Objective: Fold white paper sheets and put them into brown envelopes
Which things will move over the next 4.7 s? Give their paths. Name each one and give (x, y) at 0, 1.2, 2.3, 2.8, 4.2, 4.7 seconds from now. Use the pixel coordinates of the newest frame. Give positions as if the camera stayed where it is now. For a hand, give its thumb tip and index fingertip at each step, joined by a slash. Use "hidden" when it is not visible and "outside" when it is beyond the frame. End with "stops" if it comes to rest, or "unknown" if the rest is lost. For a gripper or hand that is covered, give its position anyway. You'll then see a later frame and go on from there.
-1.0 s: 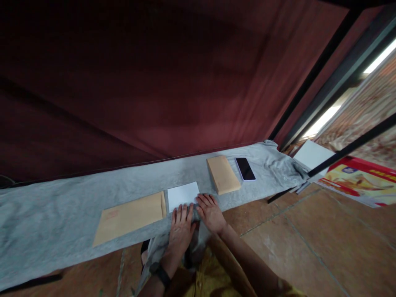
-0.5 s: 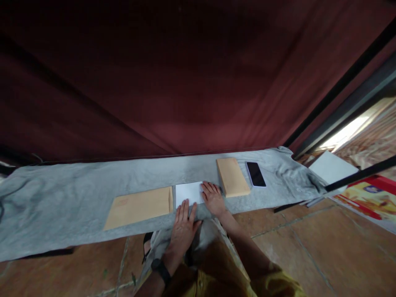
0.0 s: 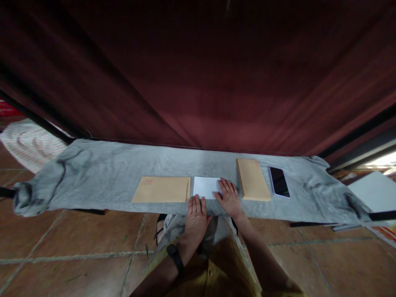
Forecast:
left hand: (206, 215)/(203, 197) (173, 207)/(181, 179) (172, 207)/(181, 178) (171, 208)/(182, 178) (172, 204)/(180, 174) (170, 204)/(179, 175)
right hand: (215, 193)/(218, 181) (217, 193)/(219, 182) (184, 197)/(182, 198) (179, 194)/(180, 195) (212, 195)/(215, 188) (219, 190)/(225, 188)

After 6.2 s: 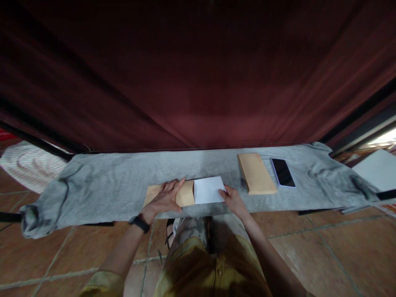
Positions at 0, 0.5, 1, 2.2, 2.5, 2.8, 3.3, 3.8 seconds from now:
brown paper envelope: (170, 195) (169, 195) (170, 195) (182, 192) (188, 190) (199, 184) stops
folded white paper sheet: (209, 190) (208, 190) (203, 192) (210, 192) (217, 194) (224, 194) stops
left hand: (180, 210)/(184, 179) (180, 211)/(184, 180) (179, 211)/(184, 180) (190, 210)/(199, 180) (195, 207)/(207, 180) (206, 206)/(217, 183) (208, 206)/(210, 189) (182, 182)/(177, 172)
right hand: (219, 191)/(217, 192) (218, 190)/(216, 194) (213, 196)/(212, 199) (215, 194)/(213, 198) (221, 197)/(220, 200) stops

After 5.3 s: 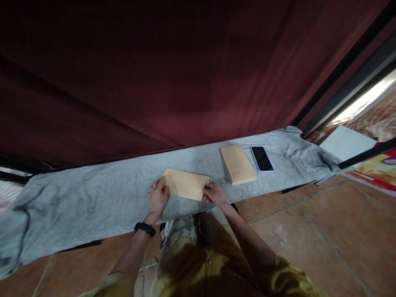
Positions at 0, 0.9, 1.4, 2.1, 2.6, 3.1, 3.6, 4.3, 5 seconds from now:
left hand: (166, 188)/(164, 179) (166, 187)/(167, 180) (194, 195)/(194, 183) (202, 204)/(204, 191) (203, 209)/(208, 201) (201, 206)/(205, 200) (201, 209)/(205, 198) (206, 217)/(209, 201) (210, 217)/(206, 200)
right hand: (204, 191)/(203, 195) (204, 188)/(202, 193) (210, 191)/(205, 191) (211, 182)/(207, 176) (219, 196)/(214, 189) (216, 191)/(213, 192) (215, 190)/(213, 190) (213, 189)/(213, 189) (209, 188)/(212, 190)

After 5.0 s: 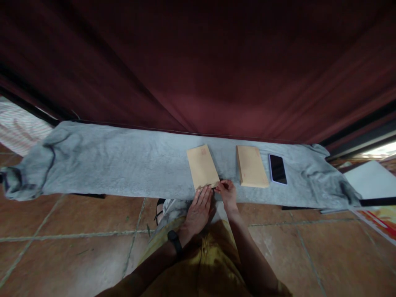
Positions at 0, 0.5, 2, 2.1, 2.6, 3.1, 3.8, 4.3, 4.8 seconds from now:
left hand: (212, 208)/(213, 191) (214, 208)/(212, 191) (205, 206)/(211, 193) (204, 206)/(211, 193) (196, 209)/(204, 194) (196, 207)/(202, 192) (195, 204)/(197, 192) (197, 190)/(194, 187) (205, 187)/(199, 191)
right hand: (219, 181)/(220, 184) (218, 184)/(217, 184) (212, 200)/(210, 188) (213, 200)/(210, 188) (218, 198)/(216, 187) (208, 201)/(206, 189) (214, 197)/(213, 185) (206, 200)/(205, 187) (207, 195)/(206, 184)

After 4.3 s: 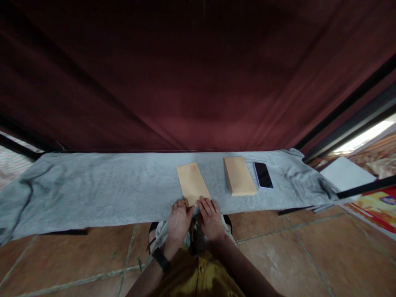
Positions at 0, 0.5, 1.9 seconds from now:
left hand: (189, 207)/(186, 205) (196, 202)/(191, 207) (201, 207)/(199, 209)
right hand: (200, 216)/(197, 202) (200, 211)/(198, 199) (218, 197)/(217, 203)

